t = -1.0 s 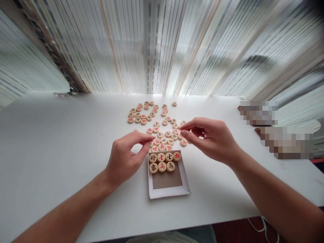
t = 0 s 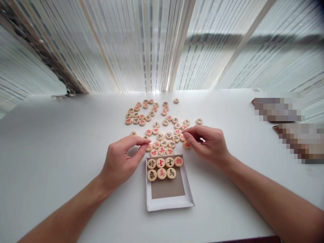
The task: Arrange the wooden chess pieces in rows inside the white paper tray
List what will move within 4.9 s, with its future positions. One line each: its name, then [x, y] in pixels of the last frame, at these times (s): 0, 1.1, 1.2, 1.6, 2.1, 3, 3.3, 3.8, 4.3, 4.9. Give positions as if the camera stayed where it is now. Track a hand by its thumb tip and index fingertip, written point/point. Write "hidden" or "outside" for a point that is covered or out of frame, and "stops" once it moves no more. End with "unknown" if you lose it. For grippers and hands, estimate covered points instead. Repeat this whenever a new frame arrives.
wooden chess piece with red chariot character: [155, 131] [155, 131] [155, 131] [155, 131] [155, 131] [155, 131] [155, 130] [163, 151] [160, 159] [161, 162]
left hand: [145, 145]/[150, 144] [141, 143]/[149, 143] [139, 142]/[147, 141] [135, 139]/[142, 136] [130, 134]/[136, 130] [136, 136]/[142, 134] [137, 138]/[143, 135] [153, 151]/[157, 151] [159, 159]/[160, 159] [160, 163]/[162, 160]
right hand: [185, 134]/[183, 136] [186, 132]/[184, 134] [188, 129]/[186, 129] [194, 124]/[190, 125] [192, 126]/[188, 126] [154, 132]/[155, 131] [155, 131]/[155, 132] [162, 157]/[160, 145] [160, 165]/[157, 155] [157, 172]/[160, 159]

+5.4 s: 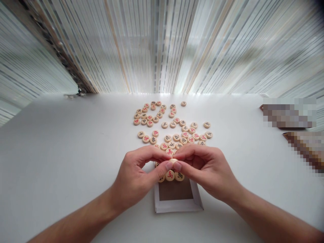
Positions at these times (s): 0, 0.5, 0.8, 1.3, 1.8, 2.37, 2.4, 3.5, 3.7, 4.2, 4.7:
wooden chess piece with red chariot character: [173, 163] [172, 161] [173, 159] [173, 158] [175, 165] [175, 162] [175, 162] [180, 166] [180, 166] [180, 166] [177, 162]
left hand: [172, 163]/[174, 161] [172, 161]/[175, 155] [172, 161]/[175, 152] [176, 166]/[176, 152] [174, 171]/[178, 160] [174, 165]/[176, 160] [174, 165]/[176, 159] [174, 171]/[182, 162] [175, 171]/[183, 163] [175, 171]/[183, 160] [174, 169]/[180, 157]
right hand: [171, 170]/[172, 162] [174, 162]/[167, 152] [174, 162]/[168, 147] [173, 166]/[167, 149] [173, 180]/[168, 160] [174, 163]/[165, 157] [174, 162]/[166, 154] [174, 184]/[173, 164] [175, 182]/[175, 165] [176, 184]/[167, 163] [178, 163]/[166, 164]

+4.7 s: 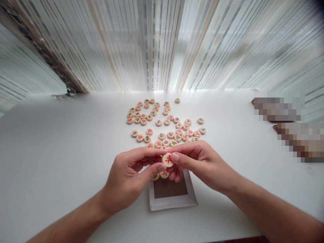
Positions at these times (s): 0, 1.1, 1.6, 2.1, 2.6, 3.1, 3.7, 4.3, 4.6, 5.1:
wooden chess piece with red chariot character: [168, 160] [167, 159] [167, 158] [166, 158] [165, 156] [166, 156] [164, 154] [165, 155] [165, 159] [165, 156]
left hand: [167, 166]/[172, 154] [164, 164]/[169, 155] [165, 164]/[168, 151] [164, 161]/[165, 154] [161, 160]/[164, 152] [166, 163]/[165, 151] [167, 160]/[168, 148] [168, 162]/[164, 151] [171, 169]/[169, 150] [168, 161]/[172, 145]
right hand: [169, 160]/[158, 162] [168, 158]/[158, 152] [165, 177]/[158, 146] [164, 170]/[161, 151] [164, 166]/[162, 151] [166, 163]/[162, 149] [167, 170]/[162, 149] [168, 161]/[166, 159] [172, 163]/[164, 162] [170, 159]/[166, 154]

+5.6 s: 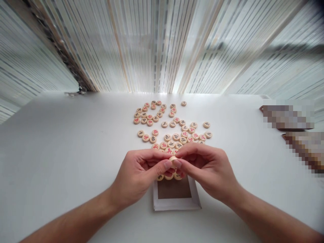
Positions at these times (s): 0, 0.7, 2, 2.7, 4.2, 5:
wooden chess piece with red chariot character: [174, 161] [175, 160] [173, 160] [168, 160] [188, 178] [187, 174]
left hand: [176, 162]/[180, 156] [178, 167]/[178, 151] [178, 168]/[178, 152] [175, 163]/[183, 151] [166, 159]/[172, 154] [166, 159]/[173, 153]
right hand: [171, 170]/[175, 160] [174, 173]/[173, 156] [173, 167]/[172, 158] [170, 166]/[167, 156] [191, 182]/[187, 180] [190, 178]/[185, 177]

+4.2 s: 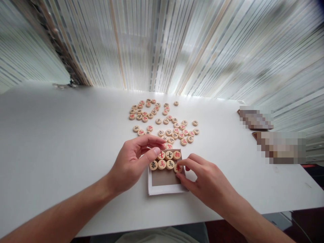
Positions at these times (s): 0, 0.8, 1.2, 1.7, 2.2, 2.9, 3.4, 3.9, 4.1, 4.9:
wooden chess piece with red chariot character: [158, 139] [158, 139] [158, 139] [158, 139] [158, 139] [157, 138] [160, 131] [170, 145] [170, 146] [169, 141]
left hand: [161, 148]/[166, 144] [162, 148]/[167, 144] [148, 132]/[151, 129] [144, 129]/[144, 127] [149, 136]/[151, 134] [159, 140]/[160, 138] [162, 134]/[162, 128] [171, 148]/[171, 144] [172, 150]/[171, 147] [168, 144]/[169, 139]
right hand: [181, 171]/[177, 170] [180, 168]/[176, 168] [188, 131]/[188, 134] [186, 123]/[186, 127] [181, 133]/[179, 137] [177, 135]/[177, 140] [174, 138]/[174, 140] [172, 149]/[170, 151] [173, 149]/[167, 149] [172, 143]/[165, 144]

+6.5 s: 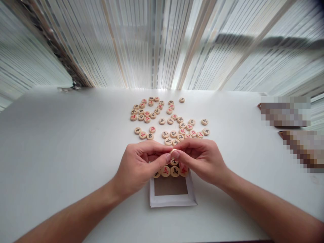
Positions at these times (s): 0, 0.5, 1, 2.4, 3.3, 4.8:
left hand: [174, 155]/[179, 150] [176, 156]/[179, 142] [177, 165]/[178, 143] [175, 168]/[185, 153] [173, 157]/[179, 149] [175, 157]/[176, 146]
right hand: [169, 159]/[171, 157] [172, 152]/[168, 149] [171, 163]/[167, 152] [170, 169]/[180, 163] [173, 172]/[173, 160] [173, 160]/[171, 148]

